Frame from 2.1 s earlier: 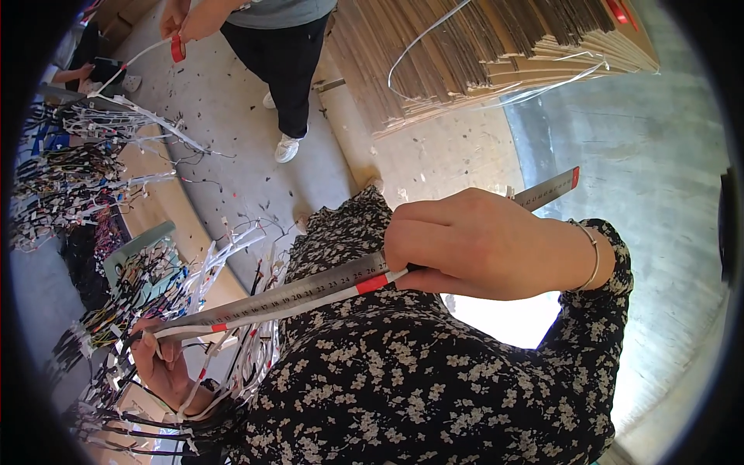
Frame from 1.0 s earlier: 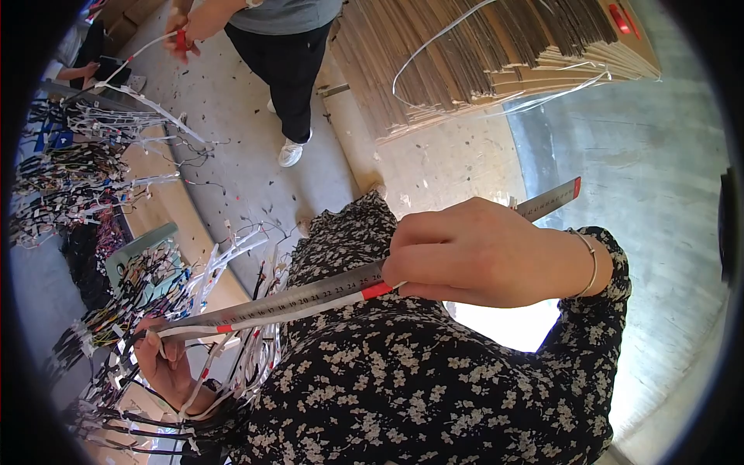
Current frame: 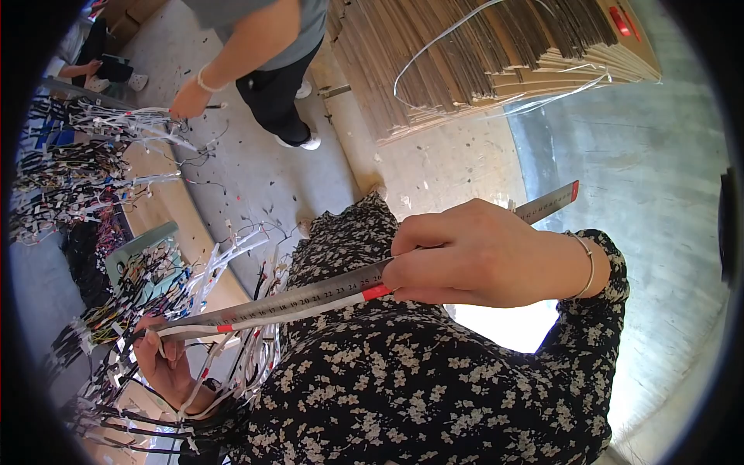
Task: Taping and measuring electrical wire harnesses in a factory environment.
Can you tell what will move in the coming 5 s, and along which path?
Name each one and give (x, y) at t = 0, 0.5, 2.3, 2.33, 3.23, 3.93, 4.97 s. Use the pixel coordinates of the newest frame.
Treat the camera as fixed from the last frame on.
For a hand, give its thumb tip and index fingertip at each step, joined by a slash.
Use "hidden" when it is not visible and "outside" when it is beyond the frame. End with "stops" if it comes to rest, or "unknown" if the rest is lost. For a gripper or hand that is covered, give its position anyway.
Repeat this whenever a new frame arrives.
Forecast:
steel ruler: (377, 274) (382, 274) (297, 266) (296, 265) (286, 188) outside outside
wire harness with red tape marks: (375, 292) (378, 292) (314, 285) (317, 284) (282, 293) (230, 225) (143, 196)
left hand: (144, 329)/(153, 323) (146, 331)/(154, 324) (300, 299)/(295, 270) (302, 298)/(297, 270) (310, 299)/(307, 290) (216, 240)/(213, 233) (145, 208)/(139, 198)
right hand: (412, 298)/(402, 279) (415, 297)/(404, 277) (343, 286)/(333, 272) (341, 285)/(331, 271) (338, 202)/(314, 196) outside outside

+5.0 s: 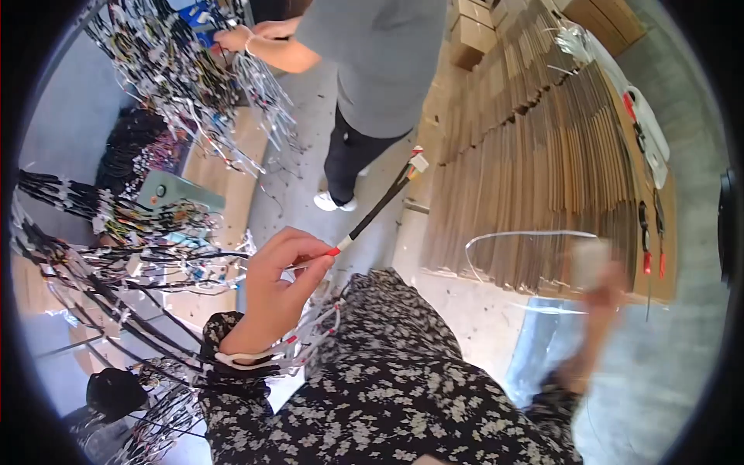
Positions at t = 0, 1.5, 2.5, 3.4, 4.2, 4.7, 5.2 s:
wire harness with red tape marks: (332, 252) (320, 358) (322, 364) (316, 356) (317, 320) (318, 300) (317, 299)
white tape roll: (589, 263) (332, 353) (327, 351) (323, 369) (332, 349) (332, 332) (324, 338)
left hand: (329, 261)/(328, 251) (312, 363)/(308, 353) (313, 367)/(310, 357) (309, 358)/(303, 348) (312, 327)/(314, 311) (314, 307)/(314, 297) (313, 308)/(315, 299)
right hand: (602, 283)/(596, 264) (332, 387)/(350, 359) (335, 385)/(324, 346) (332, 396)/(317, 348) (326, 363)/(326, 311) (322, 336)/(333, 299) (321, 340)/(328, 300)

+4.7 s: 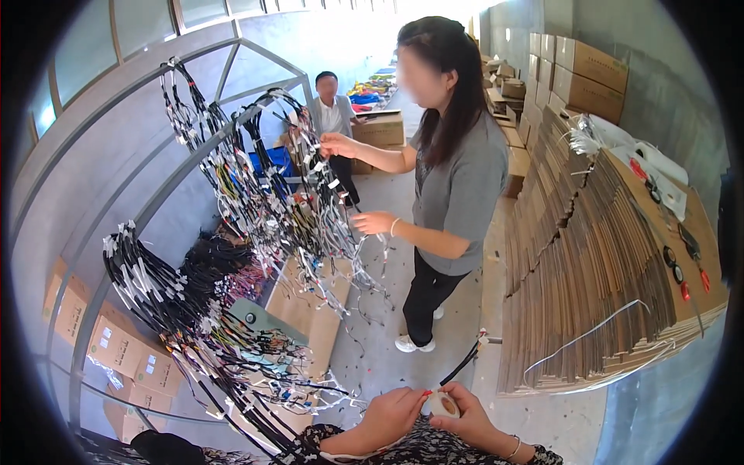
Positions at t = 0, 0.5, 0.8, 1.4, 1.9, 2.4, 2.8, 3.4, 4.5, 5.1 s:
wire harness with red tape marks: (427, 393) (426, 392) (422, 387) (407, 384) (419, 410) (413, 394) (412, 386) (416, 387) (415, 396) (419, 399)
white tape roll: (443, 406) (438, 408) (432, 404) (393, 365) (421, 392) (427, 396) (420, 392) (421, 398) (425, 415) (416, 404)
left hand: (424, 398)/(423, 391) (421, 400)/(424, 393) (416, 395)/(419, 385) (408, 395)/(403, 398) (415, 415)/(416, 411) (416, 394)/(413, 393) (411, 392)/(409, 388) (415, 391)/(413, 387) (412, 403)/(412, 396) (414, 408)/(416, 400)
right hand: (429, 418)/(437, 392) (430, 419)/(434, 392) (425, 416)/(431, 388) (437, 408)/(407, 393) (423, 418)/(414, 389) (419, 408)/(420, 390) (418, 406)/(426, 383) (422, 405)/(428, 383) (428, 437)/(431, 399) (444, 429)/(426, 398)

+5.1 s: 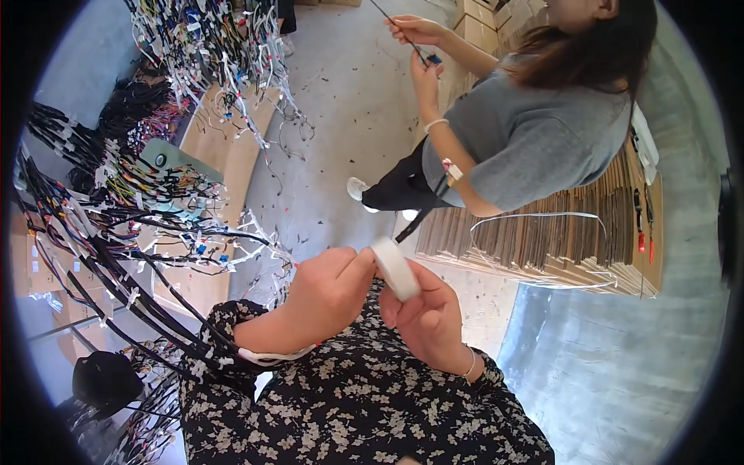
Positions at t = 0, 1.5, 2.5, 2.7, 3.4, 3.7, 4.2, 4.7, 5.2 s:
wire harness with red tape marks: (375, 256) (382, 281) (317, 230) (339, 237) (387, 217) (396, 229) (418, 294) (412, 304) (414, 304)
white tape roll: (395, 269) (411, 292) (357, 340) (474, 316) (638, 243) stops
red tape roll: (641, 242) (641, 242) (641, 242) (641, 242) (648, 265) (660, 250) (413, 278) (408, 308) (412, 310)
left hand: (367, 269)/(372, 256) (373, 280)/(382, 284) (329, 224)/(325, 232) (346, 232)/(339, 239) (369, 234)/(368, 226) (377, 246)/(372, 237) (396, 310)/(400, 286) (393, 317)/(401, 285) (393, 317)/(407, 287)
right hand: (430, 312)/(387, 255) (393, 300)/(394, 269) (392, 275)/(380, 284) (561, 231)/(572, 222) (648, 253)/(646, 250) (643, 252)/(645, 247) (418, 304)/(428, 278) (410, 330)/(401, 278) (413, 330)/(402, 281)

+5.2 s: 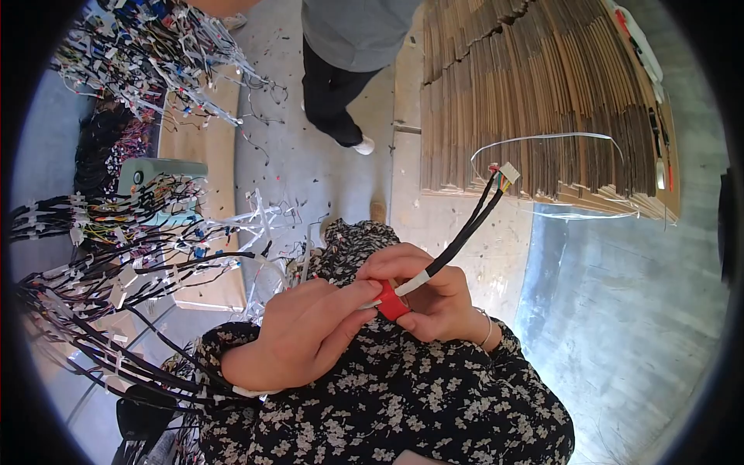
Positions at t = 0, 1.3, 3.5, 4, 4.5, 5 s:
wire harness with red tape marks: (387, 298) (382, 286) (358, 249) (350, 244) (347, 229) (356, 240)
red tape roll: (391, 300) (392, 298) (368, 272) (365, 276) (334, 202) (346, 231)
left hand: (367, 313)/(372, 281) (356, 301)/(374, 273) (343, 260)/(343, 244) (334, 251)/(332, 225) (331, 247)/(329, 230) (340, 253)/(344, 252)
right hand: (395, 323)/(369, 269) (397, 322)/(376, 264) (352, 304)/(361, 245) (353, 318)/(356, 247) (356, 297)/(357, 280) (343, 264)/(325, 210)

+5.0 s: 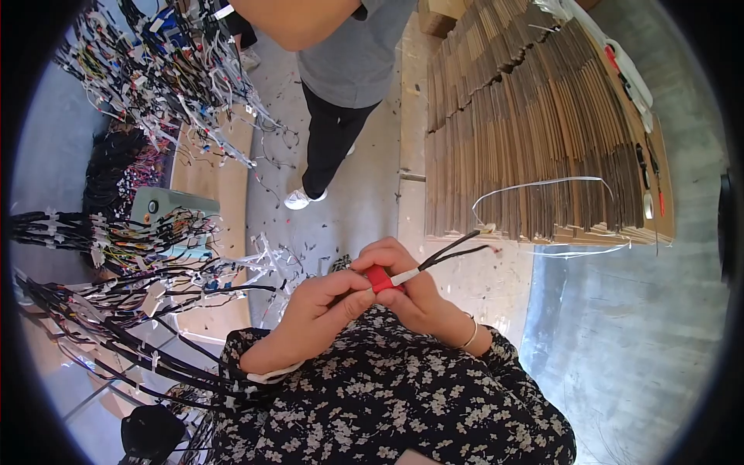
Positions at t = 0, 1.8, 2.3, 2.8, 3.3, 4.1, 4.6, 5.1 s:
steel ruler: (652, 192) (652, 192) (652, 192) (652, 192) (646, 166) (685, 164) (572, 266) (448, 267)
wire harness with red tape marks: (382, 285) (337, 221) (356, 244) (320, 249) (301, 235) (312, 230) (315, 238) (308, 301)
red tape roll: (378, 278) (653, 178) stops
left hand: (368, 295)/(370, 294) (352, 223)/(349, 212) (357, 252)/(362, 238) (332, 240)/(337, 240) (299, 217)/(312, 223) (325, 209)/(329, 212) (335, 240)/(338, 228) (327, 307)/(335, 277)
right hand: (373, 304)/(358, 260) (649, 189)/(643, 178) (386, 216)/(379, 208) (525, 165)/(529, 152) (620, 113)/(623, 113) (678, 108)/(685, 96) (519, 262)/(520, 234) (408, 290)/(395, 277)

